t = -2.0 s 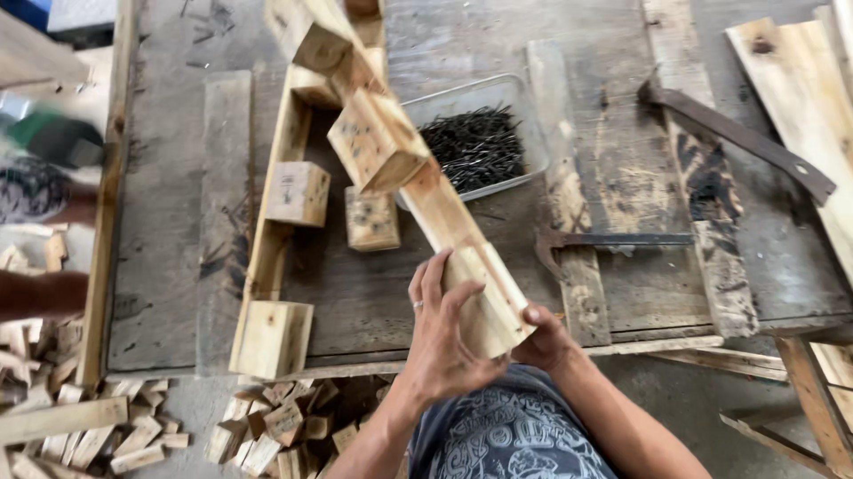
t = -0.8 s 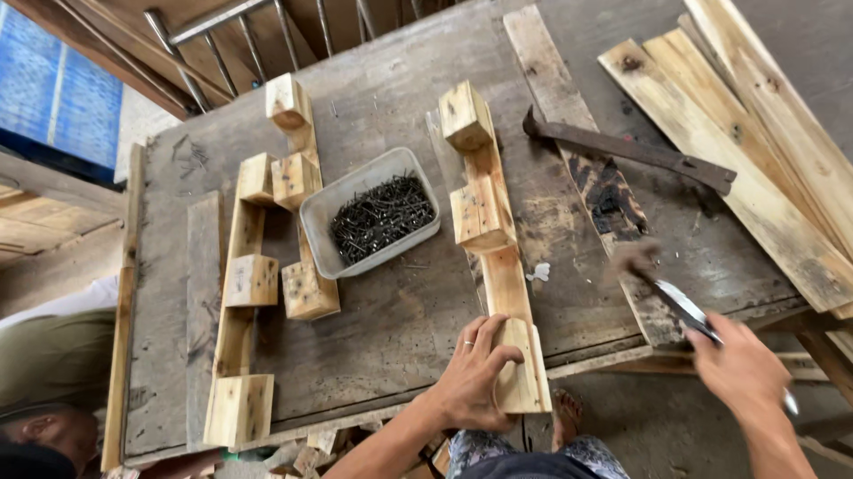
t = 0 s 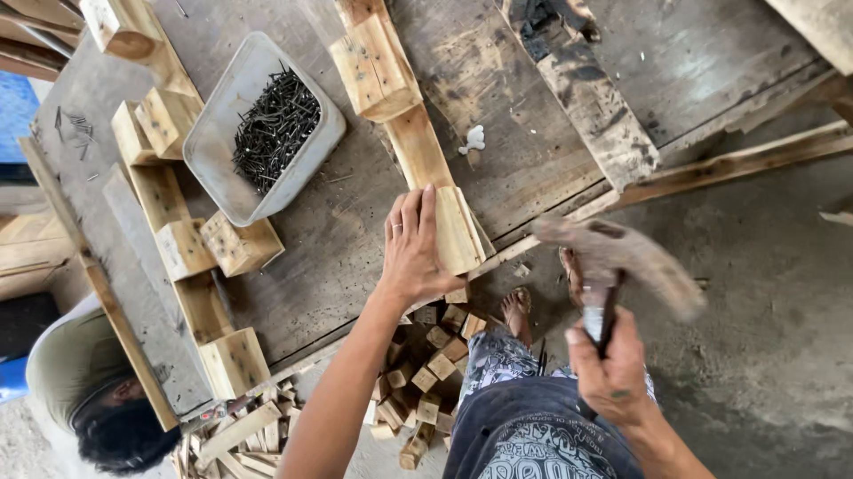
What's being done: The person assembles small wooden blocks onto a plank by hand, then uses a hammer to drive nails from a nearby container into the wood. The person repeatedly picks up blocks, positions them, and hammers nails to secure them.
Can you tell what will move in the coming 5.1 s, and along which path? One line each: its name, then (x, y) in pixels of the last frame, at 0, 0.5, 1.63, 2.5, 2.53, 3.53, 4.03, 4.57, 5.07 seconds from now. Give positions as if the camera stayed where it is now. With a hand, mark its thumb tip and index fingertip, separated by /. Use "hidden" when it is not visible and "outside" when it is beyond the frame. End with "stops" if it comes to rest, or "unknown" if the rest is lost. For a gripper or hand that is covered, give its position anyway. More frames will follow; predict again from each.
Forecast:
plank with three wooden blocks: (389, 93) (391, 91) (385, 95) (384, 89) (384, 90) (412, 86) (399, 79) (380, 68) (395, 54)
rusty claw hammer: (602, 293) (592, 318) (526, 309) (584, 285) (592, 285) (653, 383) (595, 299) (634, 144) (620, 87)
left hand: (462, 278)/(425, 185) (469, 267)/(434, 175) (471, 277)/(421, 186) (445, 278)/(422, 183) (447, 277)/(425, 184) (508, 255)/(431, 177) (506, 248)/(425, 169) (497, 244)/(422, 155) (493, 246)/(465, 141)
right hand: (573, 335)/(587, 311) (545, 347)/(572, 318) (521, 336)/(522, 323) (565, 310)/(565, 302) (572, 311)/(572, 302) (561, 364)/(577, 364) (567, 315)/(587, 289) (617, 170)/(631, 175) (610, 153)/(620, 76)

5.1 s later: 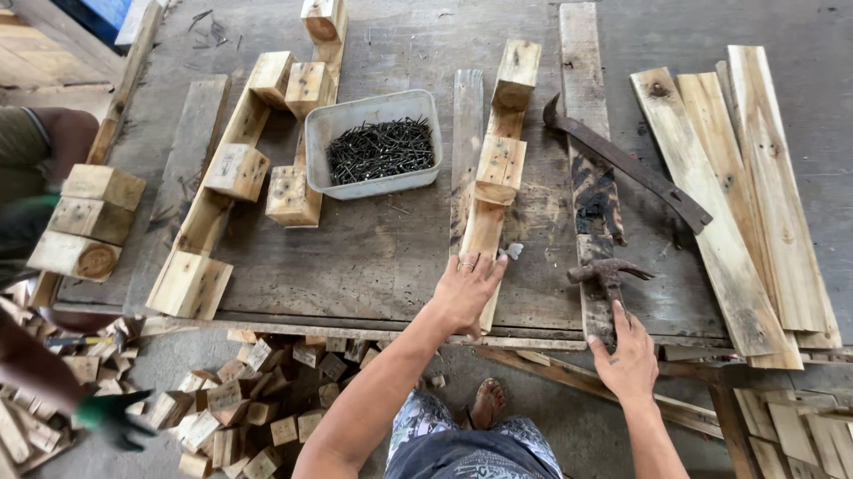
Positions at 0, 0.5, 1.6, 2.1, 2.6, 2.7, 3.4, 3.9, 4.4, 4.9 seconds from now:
plank with three wooden blocks: (497, 180) (498, 183) hidden hidden (459, 104) (468, 94) (204, 91) (211, 100) (222, 92) (216, 84)
plank with three wooden blocks: (227, 176) (227, 176) hidden (206, 63) stops
plank with three wooden blocks: (311, 96) (311, 96) (311, 96) (311, 96) (311, 96) (311, 96) (311, 96) (311, 96) (311, 96) (296, 72)
rusty claw hammer: (614, 295) (637, 285) stops
left hand: (471, 342)/(501, 259) (483, 327)/(459, 276) (188, 151)/(159, 164) unknown
right hand: (586, 331)/(616, 289) (524, 273)/(524, 266) unknown

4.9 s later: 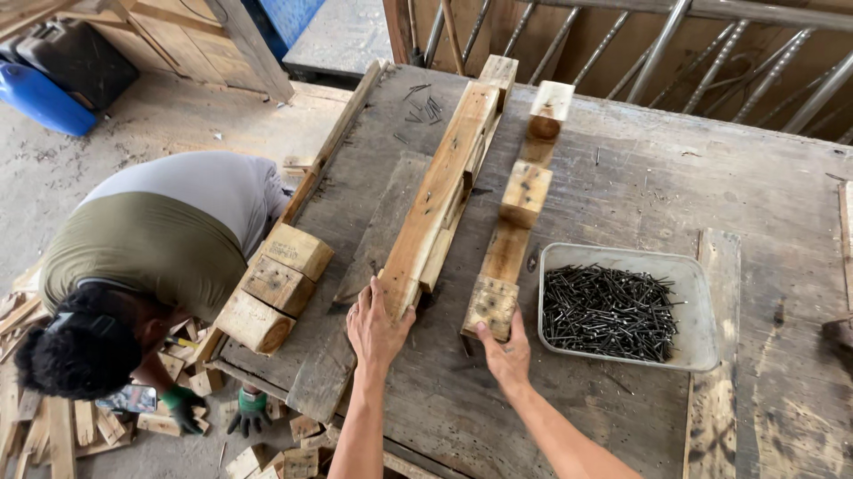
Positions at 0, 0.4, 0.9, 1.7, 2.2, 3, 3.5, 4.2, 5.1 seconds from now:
plank with three wooden blocks: (437, 190) (437, 192) (415, 262) stops
plank with three wooden blocks: (524, 197) (487, 183) (473, 222) stops
dark weathered wooden block: hidden hidden hidden outside outside outside outside (514, 461) (474, 433)
orange-streaked wooden block: hidden hidden hidden outside outside outside outside (585, 478) (540, 458)
left hand: (410, 309)/(372, 276) (415, 301)/(376, 272) (582, 455)/(584, 427) outside outside outside outside (513, 461)/(462, 418) (484, 441)/(435, 396)
right hand: (475, 316)/(505, 288) (437, 299)/(464, 263) outside outside outside outside outside outside outside

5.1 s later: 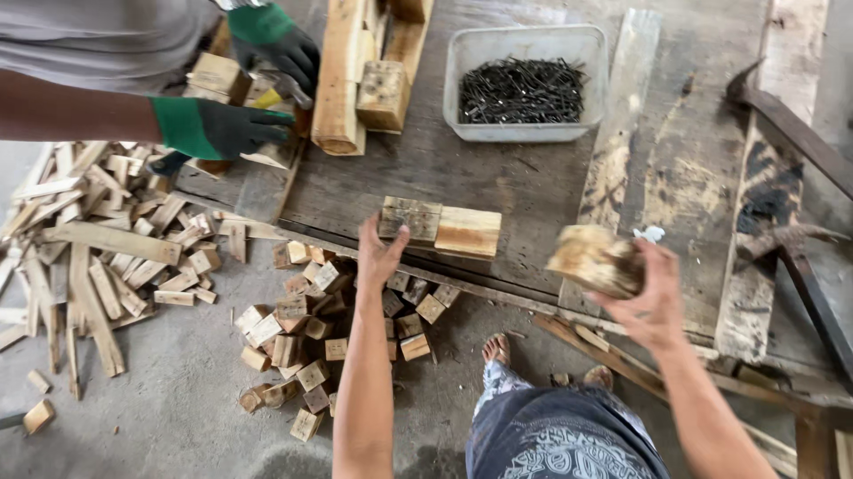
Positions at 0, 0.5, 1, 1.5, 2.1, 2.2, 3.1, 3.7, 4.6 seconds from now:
dark weathered wooden block: (411, 222) (411, 228) (379, 237) (378, 236) (323, 336) (346, 364) (404, 340) (526, 274) (522, 277)
orange-streaked wooden block: (468, 233) (468, 233) (468, 233) (468, 233) (437, 228) (450, 225) (404, 239) stops
stained pale wooden block: (596, 261) (689, 312) (689, 309) (695, 315) (695, 315) (695, 315) (695, 315) (697, 313) (666, 316)
left hand: (414, 220)/(374, 197) (396, 254)/(410, 192) (382, 268)/(386, 194) (375, 269)/(381, 193) (345, 358)/(300, 335) (362, 376)/(325, 355) (422, 369)/(374, 329) (527, 312)/(527, 244) (508, 308)/(528, 237)
right hand: (581, 297)/(632, 232) (689, 346)/(733, 288) (683, 340)/(728, 290) (551, 302)/(585, 228) (447, 206)/(432, 207) (471, 195)/(442, 204) (399, 238)/(408, 205) (726, 331)/(732, 315) (672, 350)/(679, 287)

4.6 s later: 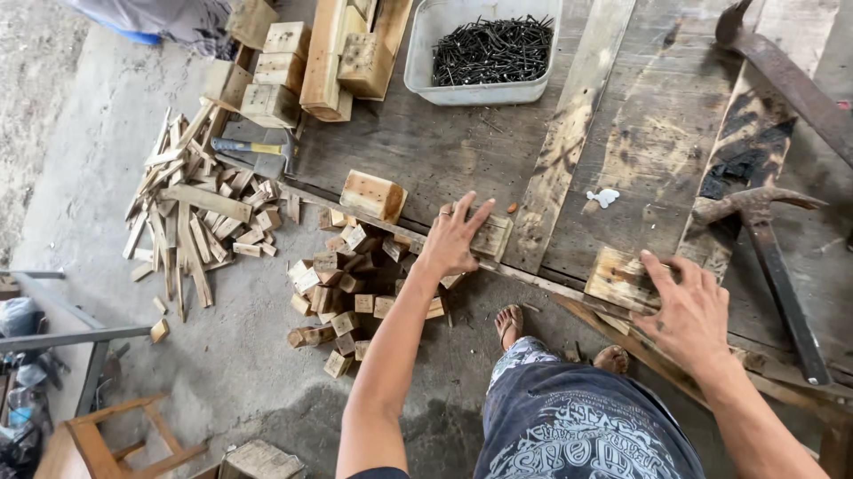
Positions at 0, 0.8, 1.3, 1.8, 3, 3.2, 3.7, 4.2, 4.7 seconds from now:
dark weathered wooden block: (486, 236) (458, 219) (456, 225) (477, 232) stops
orange-streaked wooden block: (373, 196) (406, 203) (423, 210) (374, 201) (371, 189) stops
pale plank with a dark knot: hidden hidden hidden hidden outside outside (564, 225) (522, 237) (505, 255)
left hand: (473, 264)/(492, 196) (403, 189)/(392, 185) (420, 202)/(406, 200) (369, 199)/(352, 196) (496, 261)/(485, 247) (567, 240)/(565, 222) (486, 180)/(489, 173) (438, 219)/(434, 221) (418, 236)/(409, 223)
right hand: (634, 317)/(645, 252) (464, 250)/(461, 197) (479, 266)/(468, 216) (500, 284)/(493, 235) outside outside outside/(750, 311) (739, 306)/(738, 282) (706, 348)/(729, 302)

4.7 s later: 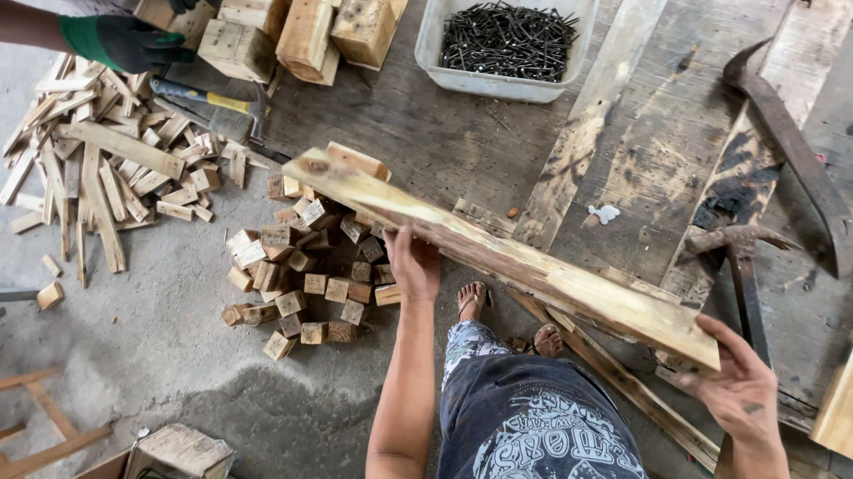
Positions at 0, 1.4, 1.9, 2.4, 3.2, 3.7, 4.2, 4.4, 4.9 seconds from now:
rusty claw hammer: (744, 279) (744, 279) (744, 279) (744, 279) (746, 277) (756, 291) (723, 473) outside outside
pale plank with a dark knot: (500, 259) (514, 249) (476, 246) (468, 251) (485, 251) (495, 247) stops
small dark nail: hidden hidden hidden hidden hidden hidden hidden (529, 158) (613, 300)
left hand: (410, 229)/(400, 212) (425, 209)/(410, 209) (322, 168)/(294, 163) (329, 174)/(315, 167) (328, 157)/(287, 148) (542, 53)/(557, 49) (528, 53)/(526, 37) (537, 167)/(544, 153) (618, 308)/(621, 301)
right hand: (680, 367)/(704, 326) (673, 321)/(691, 312) (663, 337)/(679, 329) (654, 347)/(675, 336) (721, 312)/(760, 302) (737, 306)/(766, 307) (679, 446)/(699, 455) (666, 473)/outside outside/(669, 477)

